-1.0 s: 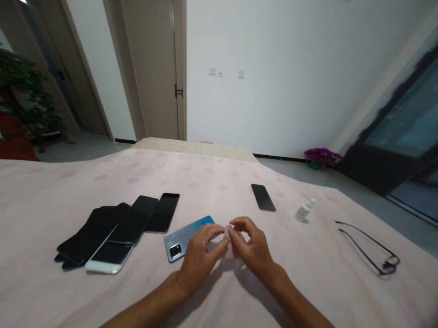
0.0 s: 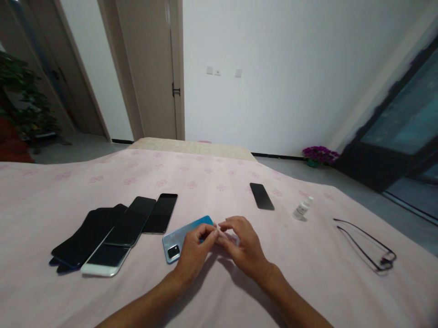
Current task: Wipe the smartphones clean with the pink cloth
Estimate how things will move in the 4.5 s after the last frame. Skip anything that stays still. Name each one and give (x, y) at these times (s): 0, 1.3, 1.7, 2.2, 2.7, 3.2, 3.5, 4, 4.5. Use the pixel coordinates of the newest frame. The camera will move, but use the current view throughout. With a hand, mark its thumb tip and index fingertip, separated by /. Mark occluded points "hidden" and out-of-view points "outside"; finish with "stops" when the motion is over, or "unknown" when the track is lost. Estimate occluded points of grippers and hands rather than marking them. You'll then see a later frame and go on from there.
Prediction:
blue and silver smartphone: (187, 238) (187, 238) (187, 238) (192, 234) (203, 229) (198, 228) (198, 231) stops
small pink cloth: (222, 237) (222, 244) (222, 245) (237, 251) (236, 238) (237, 241) (235, 241) (236, 244) (235, 245)
left hand: (218, 229)/(220, 238) (217, 235)/(217, 238) (215, 229)/(214, 228) (209, 240)/(201, 220) (213, 221)/(207, 222) (206, 229)/(204, 226) (207, 231)/(205, 229) stops
right hand: (221, 234)/(221, 230) (226, 235)/(225, 241) (222, 232)/(223, 237) (232, 228)/(231, 231) (235, 218)/(233, 221) (235, 224)/(231, 220) (233, 227)/(228, 223) (233, 228)/(227, 224) (233, 230)/(226, 225)

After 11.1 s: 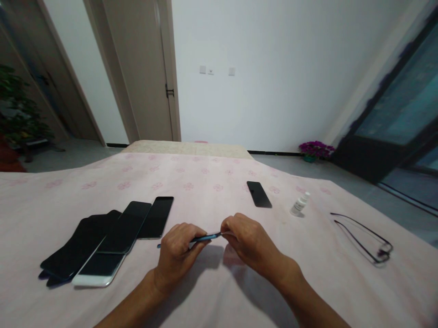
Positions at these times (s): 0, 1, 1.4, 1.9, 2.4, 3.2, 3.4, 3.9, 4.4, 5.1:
small pink cloth: (229, 251) (229, 251) (228, 250) (227, 249) (226, 247) (227, 246) (226, 246) (225, 246) (226, 246) (231, 240)
left hand: (207, 238)/(205, 239) (207, 238)/(206, 238) (206, 238)/(205, 238) (206, 236)/(205, 236) (205, 234)/(203, 235) (206, 234)/(204, 235) (207, 235)/(204, 236) (206, 235)/(204, 236) (206, 235)/(204, 236) (197, 216)/(194, 215)
right hand: (227, 231)/(225, 234) (228, 232)/(221, 231) (229, 231)/(222, 228) (228, 231)/(223, 230) (227, 230)/(222, 230) (228, 229)/(221, 225) (228, 230)/(221, 226) (228, 231)/(222, 226) (228, 231)/(222, 227) (237, 214)/(234, 211)

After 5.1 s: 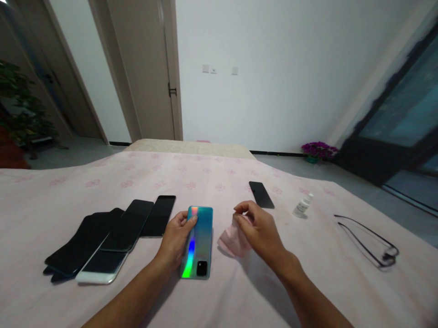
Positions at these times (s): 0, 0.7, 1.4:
blue and silver smartphone: (198, 241) (203, 241) (208, 241)
small pink cloth: (233, 241) (205, 248) (207, 239)
right hand: (240, 215)/(237, 212) (210, 245)/(204, 243) (213, 243)/(202, 241)

